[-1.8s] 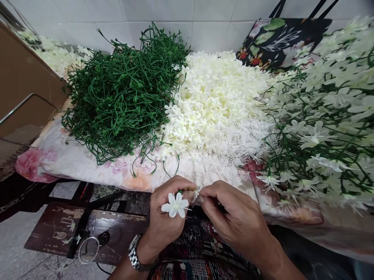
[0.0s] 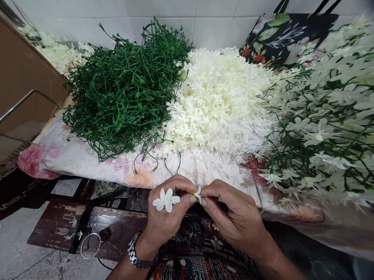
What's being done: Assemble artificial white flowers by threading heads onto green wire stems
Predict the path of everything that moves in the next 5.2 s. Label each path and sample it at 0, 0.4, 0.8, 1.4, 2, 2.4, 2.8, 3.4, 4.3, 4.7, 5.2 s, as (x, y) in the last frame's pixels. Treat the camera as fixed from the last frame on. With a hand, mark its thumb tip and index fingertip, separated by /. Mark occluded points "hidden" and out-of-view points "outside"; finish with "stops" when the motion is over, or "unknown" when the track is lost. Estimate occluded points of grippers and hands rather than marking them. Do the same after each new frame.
green stem with white flower: (168, 198) (171, 200) (171, 202) (179, 206) (182, 207) (185, 207) (189, 202) (192, 202) (190, 196) (187, 196) (191, 199)
small white flower head: (198, 194) (197, 192) (200, 192) (207, 197) (204, 192) (203, 191) (203, 188) (202, 188) (202, 186) (205, 187) (204, 189)
left hand: (196, 195)/(197, 195) (196, 190)/(196, 194) (197, 193)/(201, 197) (189, 191)/(194, 188) (191, 194)/(205, 192) (187, 199)/(203, 195) (190, 192)/(199, 198) (190, 194)/(197, 201) (191, 192)/(197, 200) (193, 190)/(201, 197) (191, 194)/(197, 202)
right hand: (204, 198)/(199, 199) (203, 198)/(200, 190) (203, 193)/(198, 191) (212, 196)/(206, 198) (210, 192)/(203, 197) (210, 191)/(207, 203) (210, 187)/(202, 193) (207, 185)/(203, 192) (205, 186)/(200, 189) (207, 187)/(204, 190) (208, 187)/(203, 195)

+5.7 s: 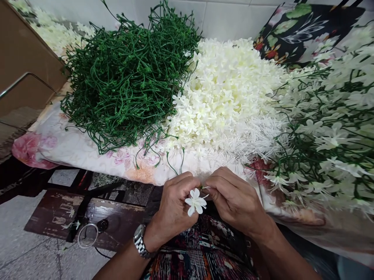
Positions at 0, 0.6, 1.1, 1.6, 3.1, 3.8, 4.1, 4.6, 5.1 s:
green stem with white flower: (196, 199) (188, 192) (187, 190) (191, 193) (192, 192) (183, 188) (181, 180) (183, 172) (181, 173)
small white flower head: (207, 187) (207, 185) (204, 181) (203, 181) (198, 178) (204, 185) (205, 179) (203, 172) (200, 170)
left hand: (191, 195)/(196, 203) (194, 190)/(200, 198) (194, 186)/(202, 192) (192, 189)/(200, 195) (191, 188)/(194, 197) (197, 186)/(199, 193) (200, 182)/(200, 185) (198, 173)/(200, 178) (198, 172)/(194, 175)
right hand: (211, 184)/(205, 194) (209, 187)/(206, 183) (207, 183)/(209, 188) (208, 182)/(204, 187) (208, 181)/(199, 186) (213, 187)/(206, 190) (215, 182)/(208, 185) (214, 174)/(206, 179) (211, 173)/(201, 178)

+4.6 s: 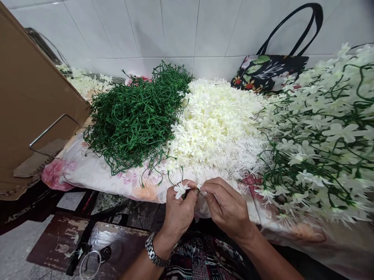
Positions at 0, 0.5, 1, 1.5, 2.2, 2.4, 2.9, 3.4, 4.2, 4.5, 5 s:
green stem with white flower: (183, 189) (181, 189) (178, 194) (186, 204) (194, 204) (196, 204) (194, 199) (177, 194) (189, 196) (194, 202) (189, 198)
small white flower head: (199, 187) (196, 187) (201, 192) stops
left hand: (196, 189)/(197, 194) (195, 189)/(193, 192) (194, 192)/(195, 196) (194, 195)/(201, 199) (195, 198)/(202, 202) (195, 199)/(201, 204) (194, 198)/(200, 203) (196, 193)/(197, 196) (194, 195)/(200, 203) (193, 202)/(193, 209) (194, 196)/(199, 203)
right hand: (208, 189)/(200, 194) (205, 188)/(196, 193) (211, 198)/(208, 194) (211, 194)/(206, 199) (210, 192)/(204, 196) (210, 193)/(203, 197) (209, 192)/(204, 196) (214, 199)/(210, 193) (211, 193)/(205, 198) (212, 194)/(207, 201) (209, 191)/(206, 200)

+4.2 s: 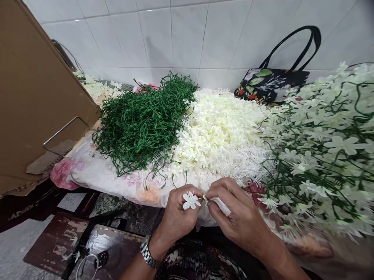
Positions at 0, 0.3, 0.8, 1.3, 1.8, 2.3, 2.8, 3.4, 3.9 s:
green stem with white flower: (192, 200) (198, 206) (192, 202) (193, 198) (191, 197) (183, 194) (193, 205) (200, 204) (199, 197)
left hand: (198, 199)/(203, 207) (196, 206)/(196, 213) (197, 201)/(202, 207) (201, 197)/(205, 206) (199, 196)/(203, 203) (204, 199)/(199, 202) (202, 204)/(207, 213) (203, 202)/(206, 211) (203, 200)/(205, 206)
right hand: (214, 198)/(208, 202) (215, 199)/(210, 205) (212, 196)/(209, 205) (212, 195)/(210, 203) (208, 193)/(204, 200) (224, 202)/(219, 198) (222, 204)/(212, 207) (217, 199)/(211, 205) (215, 198)/(210, 205)

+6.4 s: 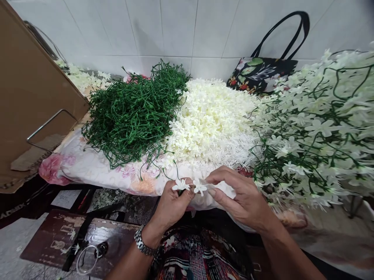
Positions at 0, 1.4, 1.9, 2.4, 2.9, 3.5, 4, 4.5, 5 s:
green stem with white flower: (182, 185) (201, 201) hidden hidden hidden hidden hidden hidden hidden
small white flower head: (199, 187) (209, 183) hidden hidden hidden hidden hidden hidden hidden
forked green wire stem: (171, 177) (171, 177) (171, 177) (171, 177) (176, 175) (186, 182) (193, 168) (189, 174) (170, 173)
left hand: (197, 187)/(193, 195) (198, 191)/(209, 181) (204, 188)/(218, 174) (171, 178)/(177, 175) (164, 180)/(172, 173) (189, 178)/(188, 183) (186, 167)/(194, 169) (187, 173)/(194, 176) (188, 181)/(183, 178)
right hand: (212, 187)/(207, 185) (219, 184)/(213, 188) outside unknown

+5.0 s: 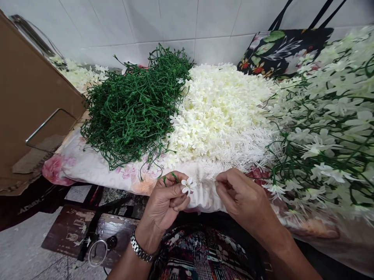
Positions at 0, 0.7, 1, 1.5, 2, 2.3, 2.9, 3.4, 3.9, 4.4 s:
forked green wire stem: (169, 178) (179, 178) (184, 181) (181, 186) (181, 194) (188, 196) (192, 204) (195, 201) (193, 197) (192, 200)
small white flower head: (188, 185) (197, 186) (200, 188) (199, 190) (203, 192) (206, 193) (209, 197) (208, 193) (203, 189) (212, 196)
white plastic stamen: (212, 180) (227, 179) (208, 188) (203, 188) (208, 195) hidden hidden hidden hidden hidden
left hand: (191, 188)/(186, 183) (200, 189)/(195, 185) (203, 188)/(197, 185) (203, 191)/(199, 189) (203, 191)/(199, 194) (200, 193)/(206, 192) (200, 196)/(211, 200) (199, 196)/(212, 205) (200, 191)/(202, 207) (202, 192)/(208, 202)
right hand: (222, 181)/(218, 187) (222, 180)/(225, 182) (216, 194)/(215, 193) (208, 195)/(202, 193) (201, 203)/(203, 181) (214, 193)/(212, 198) (218, 197)/(213, 202) (215, 193)/(212, 198) (208, 187)/(207, 193) (221, 198)/(215, 193)

